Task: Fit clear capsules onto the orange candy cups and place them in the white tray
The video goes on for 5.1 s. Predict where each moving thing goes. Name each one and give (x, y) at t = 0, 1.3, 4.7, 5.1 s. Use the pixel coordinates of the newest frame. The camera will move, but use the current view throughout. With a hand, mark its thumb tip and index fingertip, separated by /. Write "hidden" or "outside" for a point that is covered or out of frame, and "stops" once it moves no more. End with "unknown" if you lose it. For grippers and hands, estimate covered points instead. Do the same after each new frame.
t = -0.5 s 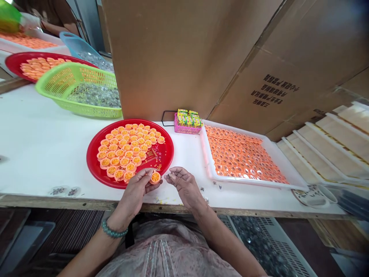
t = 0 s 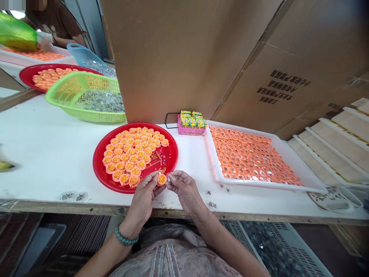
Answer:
left hand: (160, 176)/(162, 174) (160, 174)/(161, 171) (184, 199)/(187, 192) (173, 193)/(176, 191)
right hand: (172, 176)/(172, 175) (166, 183)/(165, 183) (234, 123)/(231, 122) (165, 144)/(166, 140)

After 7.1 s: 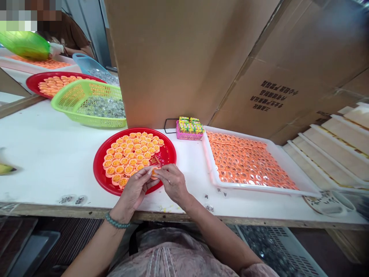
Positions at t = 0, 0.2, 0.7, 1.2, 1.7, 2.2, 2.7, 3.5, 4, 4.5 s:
orange candy cup: (154, 174) (155, 177) (159, 176) (157, 175) (162, 177) (156, 180) (158, 181) (168, 188) (165, 188) (168, 188)
clear capsule: (206, 196) (206, 196) (206, 196) hidden hidden hidden hidden (192, 193) (179, 189) (170, 185)
left hand: (154, 171)/(154, 167) (154, 172)/(155, 171) (156, 174)/(159, 169) (152, 171)/(154, 167) (156, 176)/(159, 170) (152, 176)/(153, 172) (155, 179)/(155, 174) (166, 185)/(167, 179) (166, 186)/(167, 180) (173, 188)/(173, 183)
right hand: (159, 174)/(153, 171) (159, 177)/(155, 177) (165, 177)/(162, 176) (188, 184)/(186, 184) (194, 186)/(190, 183) (179, 183)/(173, 180) (202, 195)/(198, 194) (192, 194)/(191, 190) (179, 189)/(178, 186) (173, 186)/(169, 185)

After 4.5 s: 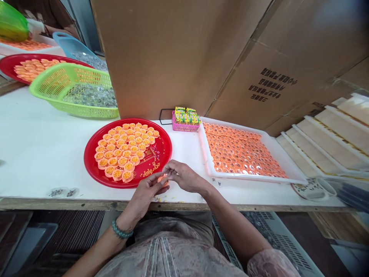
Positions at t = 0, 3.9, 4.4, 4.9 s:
right hand: (168, 177)/(164, 176) (249, 138)/(245, 137) (244, 139)/(240, 139) (225, 127)/(222, 124)

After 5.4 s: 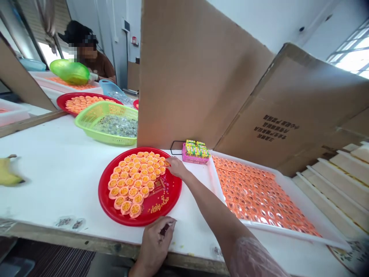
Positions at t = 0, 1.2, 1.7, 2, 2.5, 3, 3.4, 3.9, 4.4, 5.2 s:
orange candy cup: (167, 163) (152, 191) (153, 193) (155, 194) (159, 199) (160, 201) (170, 221) (169, 218) (163, 213) (165, 215)
clear capsule: (228, 227) (228, 227) (228, 227) (228, 227) (228, 227) (228, 227) (219, 223) (208, 218) (197, 213) (189, 218)
left hand: (174, 225)/(177, 223) (152, 191)/(152, 186) (154, 193)/(153, 189) (156, 194)/(156, 190) (160, 199)/(160, 192) (159, 201)/(159, 195) (174, 219)/(173, 214) (176, 214)/(173, 210) (168, 210)/(166, 205) (168, 211)/(168, 207)
right hand: (169, 166)/(165, 162) (160, 200)/(155, 191) (159, 203)/(153, 197) (158, 205)/(158, 193) (162, 201)/(161, 201) (158, 207)/(161, 195) (171, 229)/(170, 214) (225, 231)/(219, 223) (196, 217)/(194, 211) (191, 219)/(191, 207)

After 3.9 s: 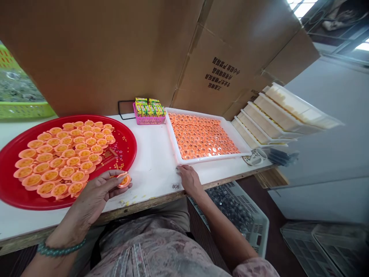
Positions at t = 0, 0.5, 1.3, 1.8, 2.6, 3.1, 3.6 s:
orange candy cup: (123, 181) (114, 180) (115, 181) (113, 179) (112, 179) (118, 175) (116, 175)
clear capsule: (164, 168) (157, 168) (136, 176) (115, 175) (117, 173) (112, 174) (109, 173)
left hand: (125, 175)/(125, 174) (115, 175)/(115, 171) (113, 176)/(116, 173) (112, 176)/(113, 171) (110, 177)/(110, 173) (114, 174)/(117, 169) (122, 176)/(121, 171)
right hand: (181, 172)/(177, 168) (157, 170)/(155, 167) (140, 174)/(141, 164) (121, 178)/(121, 171) (125, 170)/(127, 166) (121, 170)/(124, 171) (123, 175)/(125, 174)

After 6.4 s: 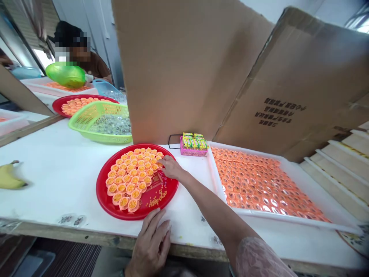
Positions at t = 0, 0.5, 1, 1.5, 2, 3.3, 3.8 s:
orange candy cup: (160, 165) (160, 181) (153, 190) (161, 197) (165, 206) (169, 212) (169, 211)
clear capsule: (203, 219) hidden hidden hidden (203, 219) (170, 211) (170, 210)
left hand: (164, 233)/(171, 222) (149, 210)/(153, 201) (150, 193)/(153, 185) (161, 197)/(164, 188) (173, 209)/(172, 200) (169, 209)/(172, 202) (171, 208)/(174, 202)
right hand: (164, 169)/(158, 163) (161, 183)/(157, 175) (155, 194)/(150, 185) (176, 197)/(172, 185) (203, 223)/(200, 216) (173, 211)/(172, 209) (173, 212)/(172, 209)

